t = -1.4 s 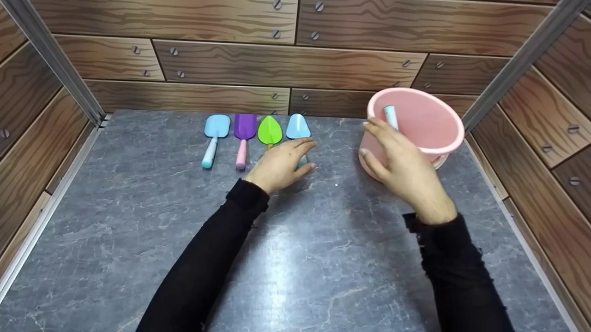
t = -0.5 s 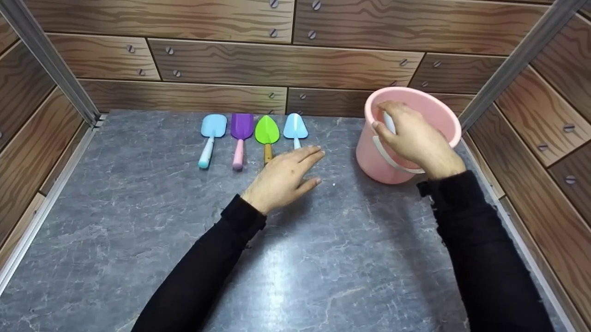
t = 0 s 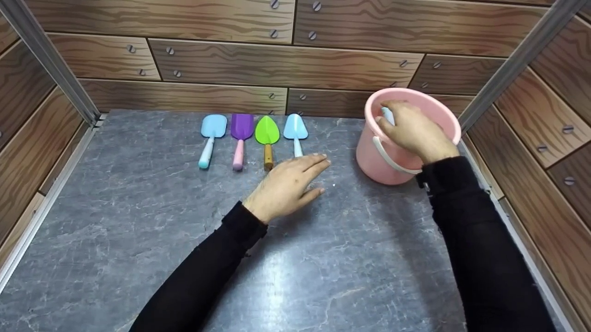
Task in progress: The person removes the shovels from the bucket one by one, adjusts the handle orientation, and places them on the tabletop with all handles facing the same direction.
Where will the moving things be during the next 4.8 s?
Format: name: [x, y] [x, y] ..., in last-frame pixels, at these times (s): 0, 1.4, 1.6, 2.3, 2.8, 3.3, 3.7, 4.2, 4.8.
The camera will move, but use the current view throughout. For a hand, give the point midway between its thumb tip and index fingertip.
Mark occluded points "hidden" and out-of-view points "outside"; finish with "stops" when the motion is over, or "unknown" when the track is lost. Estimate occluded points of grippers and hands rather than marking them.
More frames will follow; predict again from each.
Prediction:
purple shovel with pink handle: hidden hidden hidden [384, 116] [390, 112] [390, 112] [393, 110] [395, 105] [402, 101]
right hand: [384, 120] [381, 129] [379, 129] [390, 128] [396, 116] [409, 107] [415, 103] [418, 96] [427, 84]

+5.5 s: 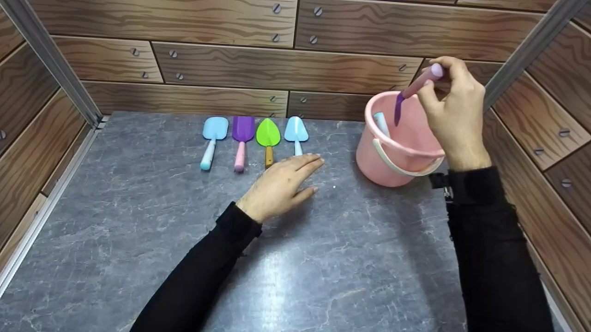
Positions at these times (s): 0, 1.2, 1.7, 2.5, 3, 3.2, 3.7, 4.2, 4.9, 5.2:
purple shovel with pink handle: [406, 94] [376, 100] [359, 116] [337, 149] [326, 167] [322, 176] [313, 194] [307, 207] stops
left hand: [329, 178] [323, 170] [321, 167] [318, 166] [308, 174] [304, 178] [299, 192] [294, 209] [292, 215] [292, 215]
right hand: [434, 80] [398, 107] [379, 128] [356, 162] [341, 185] [335, 193] [321, 220] [314, 234] [312, 255] [312, 256]

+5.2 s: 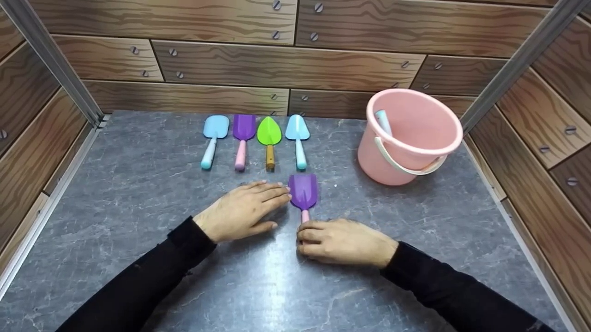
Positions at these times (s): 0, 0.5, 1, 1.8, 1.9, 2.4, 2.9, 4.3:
left hand: [293, 214] [292, 214] [294, 211] [303, 195] [305, 192] [315, 182] [322, 174] [331, 176]
right hand: [313, 255] [311, 246] [314, 239] [340, 185] [344, 175] [362, 133] [378, 114] [383, 127]

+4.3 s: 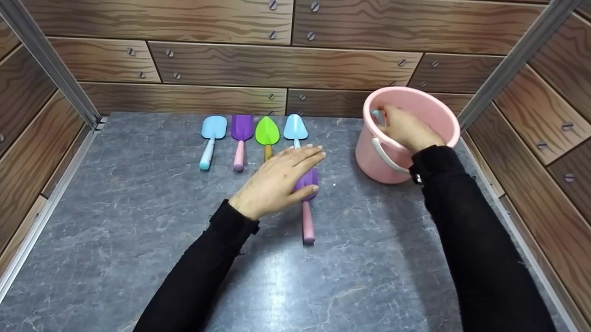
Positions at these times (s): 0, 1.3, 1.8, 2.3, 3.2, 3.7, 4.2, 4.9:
light blue shovel with teal-tipped handle: [377, 115] [371, 122] [378, 119] [388, 121] [399, 114] [397, 107] [391, 102] [379, 98]
right hand: [381, 126] [379, 136] [386, 129] [396, 121] [408, 103] [411, 97] [407, 97] [396, 101]

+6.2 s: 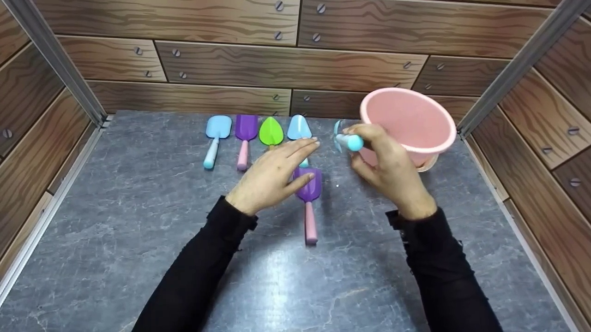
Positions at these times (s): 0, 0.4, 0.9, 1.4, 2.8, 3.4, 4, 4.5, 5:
light blue shovel with teal-tipped handle: [343, 139] [330, 151] [321, 164] [321, 163] [285, 192] [278, 197] [273, 203] [275, 206] [278, 201]
left hand: [325, 164] [324, 160] [326, 169] [326, 170] [292, 202] [287, 211] [287, 223] [283, 226] [285, 220]
right hand: [359, 147] [347, 162] [333, 175] [335, 173] [326, 191] [328, 194] stops

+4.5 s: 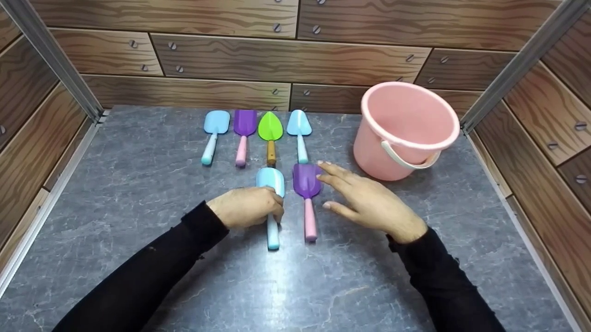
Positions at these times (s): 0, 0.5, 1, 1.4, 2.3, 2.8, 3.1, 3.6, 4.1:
left hand: [282, 223] [284, 217] [285, 216] [289, 206] [300, 173] [304, 170] [308, 171] [319, 181] [324, 189]
right hand: [329, 194] [329, 195] [330, 192] [334, 187] [365, 155] [389, 126] [391, 121] [391, 121] [391, 141]

